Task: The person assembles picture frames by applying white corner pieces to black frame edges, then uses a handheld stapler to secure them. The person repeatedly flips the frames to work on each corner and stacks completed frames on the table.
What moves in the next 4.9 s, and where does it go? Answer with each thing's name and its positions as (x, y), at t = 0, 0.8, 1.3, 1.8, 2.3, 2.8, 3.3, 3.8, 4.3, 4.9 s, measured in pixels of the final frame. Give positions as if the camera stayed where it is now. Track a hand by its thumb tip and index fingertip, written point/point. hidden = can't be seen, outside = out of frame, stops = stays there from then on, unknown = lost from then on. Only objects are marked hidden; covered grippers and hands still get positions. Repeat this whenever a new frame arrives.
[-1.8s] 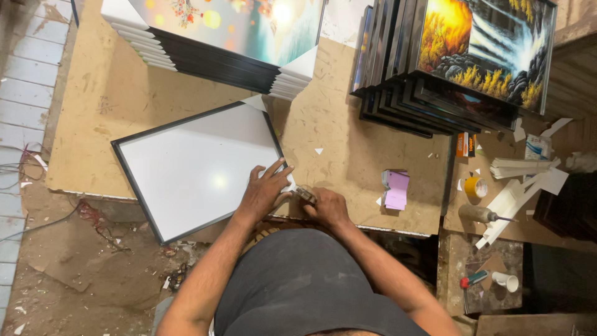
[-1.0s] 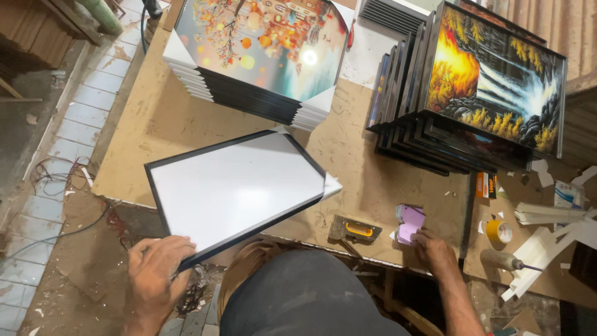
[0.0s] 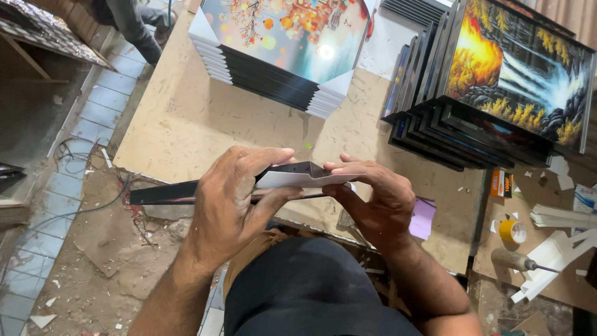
black-framed peacock picture: (244, 188) (252, 211) (247, 218) (224, 181) (227, 165) (227, 166) (237, 165) (255, 162) (258, 202) (277, 177)
metal staple gun with yellow grip: (347, 220) hidden hidden (359, 220) (338, 212) (309, 202) (337, 208) (354, 218) stops
white paper corner piece: hidden hidden hidden (257, 109) (245, 96) (246, 96) (248, 97) (248, 95) hidden hidden
white paper corner piece: (306, 178) (312, 212) (293, 230) (296, 203) (299, 195) (300, 196) (303, 196) (325, 179) (351, 175) hidden
white paper corner piece: hidden hidden hidden hidden hidden hidden hidden hidden (426, 212) (365, 186)
left hand: (299, 196)/(283, 151) (294, 232)/(286, 207) (287, 246)/(292, 207) (298, 220)/(294, 204) (305, 207)/(301, 198) (307, 205)/(305, 197) (288, 217)/(279, 199) (253, 232)/(255, 227) (271, 210)/(256, 189) (336, 200)/(325, 149)
right hand: (328, 190)/(335, 172) (309, 224)/(311, 194) (280, 197)/(290, 222) (349, 237)/(360, 214) (337, 224)/(343, 218) (307, 213)/(316, 203) (331, 216)/(348, 204) (403, 209)/(412, 210) (419, 216)/(425, 218) (390, 196)/(399, 183)

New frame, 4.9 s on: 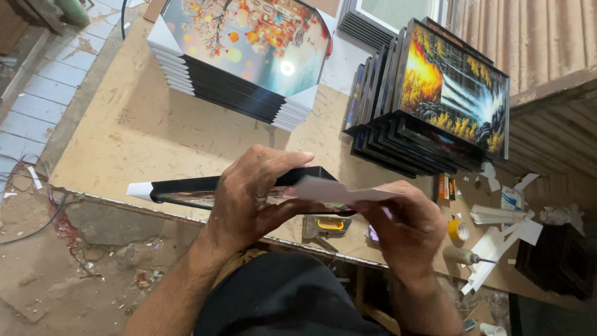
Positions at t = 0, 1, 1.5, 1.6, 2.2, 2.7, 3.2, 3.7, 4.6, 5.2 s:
black-framed peacock picture: (257, 187) (240, 217) (232, 200) (208, 200) (203, 191) (201, 192) (200, 190) (198, 186) (192, 181) (192, 181)
metal staple gun with yellow grip: (327, 227) (327, 227) (327, 227) (327, 227) (313, 230) (296, 220) (297, 220) (336, 231) (370, 215) (357, 197)
white paper corner piece: hidden hidden hidden (337, 167) (263, 132) (264, 132) (263, 132) (264, 132) stops
white paper corner piece: (340, 192) (317, 221) (301, 188) (291, 188) (286, 208) (285, 207) (285, 208) (289, 207) hidden hidden
left hand: (316, 207)/(305, 157) (317, 240)/(312, 211) (291, 201)/(297, 172) (285, 207)/(284, 177) (292, 215)/(290, 207) (290, 217)/(289, 207) (291, 218)/(289, 208) (283, 226)/(296, 205) (359, 217)/(361, 206) (363, 220)/(363, 203)
right hand: (365, 201)/(372, 188) (328, 207)/(326, 215) (336, 190)/(338, 193) (330, 198)/(337, 196) (312, 240)/(319, 230) (290, 229)/(298, 223) (281, 218)/(297, 223) (323, 240)/(335, 227) (404, 237)/(414, 228) (379, 242)/(384, 233)

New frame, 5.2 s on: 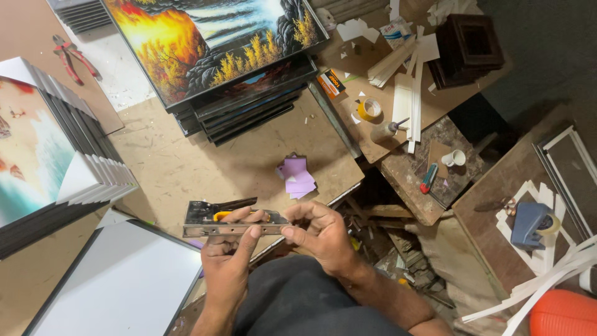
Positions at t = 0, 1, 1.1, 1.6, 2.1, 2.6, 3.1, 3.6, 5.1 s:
metal staple gun with yellow grip: (229, 221) (228, 251) (226, 255) (216, 240) (226, 266) (228, 259) (234, 246) (276, 189) (266, 197)
orange staple box: (331, 83) (328, 77) (327, 78) (275, 151) (248, 167) (253, 176) (249, 170) stops
strip of metal staples: hidden hidden hidden hidden hidden hidden (255, 148) (274, 186) hidden
left hand: (255, 230)/(247, 208) (162, 265)/(149, 257) (162, 282)/(148, 273) (220, 244)/(206, 233) (230, 266)/(219, 254) (233, 260)/(222, 245) (252, 238)/(228, 227) (302, 192)/(288, 173) (271, 216)/(263, 208)
right hand: (287, 231)/(287, 215) (311, 81)/(330, 60) (316, 81)/(329, 69) (287, 158)/(267, 144) (270, 196)/(268, 181) (255, 173)/(249, 175) (256, 151)/(239, 132) (283, 174)/(263, 183) (269, 182)/(268, 184)

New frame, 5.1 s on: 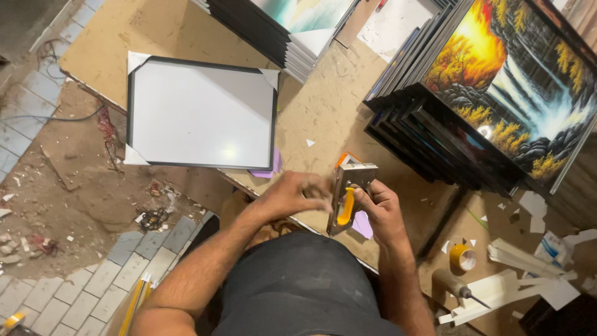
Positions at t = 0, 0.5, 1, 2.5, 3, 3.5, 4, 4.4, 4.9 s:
black-framed peacock picture: (201, 114) (201, 119) (199, 119) (198, 116) (201, 116) (203, 116) (192, 140) (224, 89) outside
metal staple gun with yellow grip: (348, 196) (308, 188) (306, 187) (272, 177) (273, 180) (308, 195) (312, 199) stops
white paper corner piece: (136, 61) (131, 54) (130, 54) (123, 56) (127, 62) (133, 63) (113, 78) (93, 93) outside
white paper corner piece: (271, 77) (269, 74) (270, 75) (263, 74) (265, 79) (269, 80) (268, 120) (267, 168) (309, 49)
white paper corner piece: (271, 166) (270, 161) (271, 163) (258, 161) (260, 168) (265, 167) (232, 167) (340, 53) outside
left hand: (327, 207)/(328, 195) (268, 178)/(266, 164) (264, 177)/(290, 153) (268, 170)/(276, 157) (272, 174)/(279, 158) (243, 170)/(240, 160) (187, 152)/(190, 125) (117, 47)/outside outside
right hand: (356, 192)/(350, 191) (304, 197)/(317, 192) (296, 189)/(311, 196) (256, 171)/(273, 180) (254, 172)/(272, 177) (285, 194)/(310, 193) (259, 190)/(276, 164) (308, 138)/(308, 129) (348, 6)/(355, 12)

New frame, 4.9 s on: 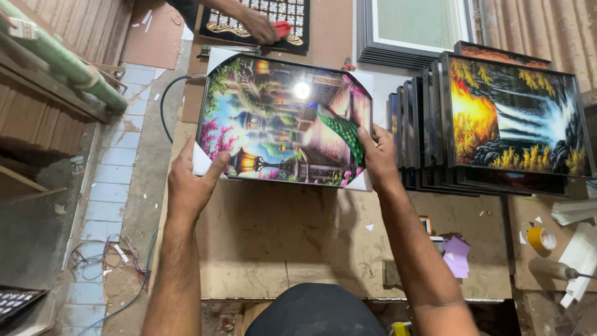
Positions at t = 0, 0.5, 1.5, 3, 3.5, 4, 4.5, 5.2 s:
black-framed peacock picture: (285, 121) (282, 117) (282, 135) stops
black-framed waterfall picture: (518, 117) (518, 117) (486, 146) (361, 329) (386, 315) (374, 312) (374, 317) outside
white paper corner piece: (201, 163) (205, 162) (186, 151) hidden hidden hidden hidden hidden
white paper corner piece: (361, 182) (353, 171) stops
white paper corner piece: hidden hidden hidden (446, 263) (504, 275) (438, 306) (419, 304) outside
left hand: (231, 160)/(196, 136) (201, 170)/(200, 167) (258, 246)/(239, 218) (286, 332)/(292, 302) (426, 325)/(431, 301) (435, 323)/(428, 300) (423, 331)/(427, 322) outside
right hand: (358, 127)/(360, 123) (347, 186)/(360, 181) (453, 216)/(433, 206) (443, 263)/(444, 254) (523, 285)/(526, 281) (450, 300)/(462, 293) (447, 317)/(461, 305) outside

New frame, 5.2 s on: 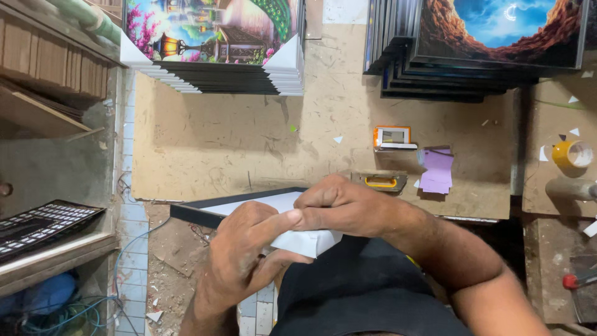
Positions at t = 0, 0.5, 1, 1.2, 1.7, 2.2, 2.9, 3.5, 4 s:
black-framed waterfall picture: (257, 213) (210, 205) (243, 170) (238, 171) (240, 171) (238, 169) (246, 214) (223, 192) (217, 194)
metal staple gun with yellow grip: (380, 182) (366, 186) (356, 192) (340, 192) (327, 193) (361, 189) (354, 195) stops
white paper corner piece: (306, 241) (262, 205) (322, 183) (319, 183) (322, 185) (323, 186) (338, 156) hidden hidden
white paper corner piece: hidden hidden hidden hidden hidden hidden (451, 166) (328, 173) (278, 174)
left hand: (307, 261)/(290, 216) (263, 231)/(248, 206) (330, 186)/(323, 186) (326, 193)/(320, 185) (330, 193)/(323, 186) (259, 235)/(262, 234) (234, 261)/(215, 242) (298, 202)/(259, 164) (280, 195)/(259, 188)
right hand: (297, 216)/(317, 237) (362, 185)/(371, 172) (367, 200)/(373, 189) (351, 201)/(357, 192) (338, 201)/(346, 191) (385, 198)/(401, 179) (466, 171)/(470, 168) (347, 172)/(351, 161) (322, 183)/(327, 169)

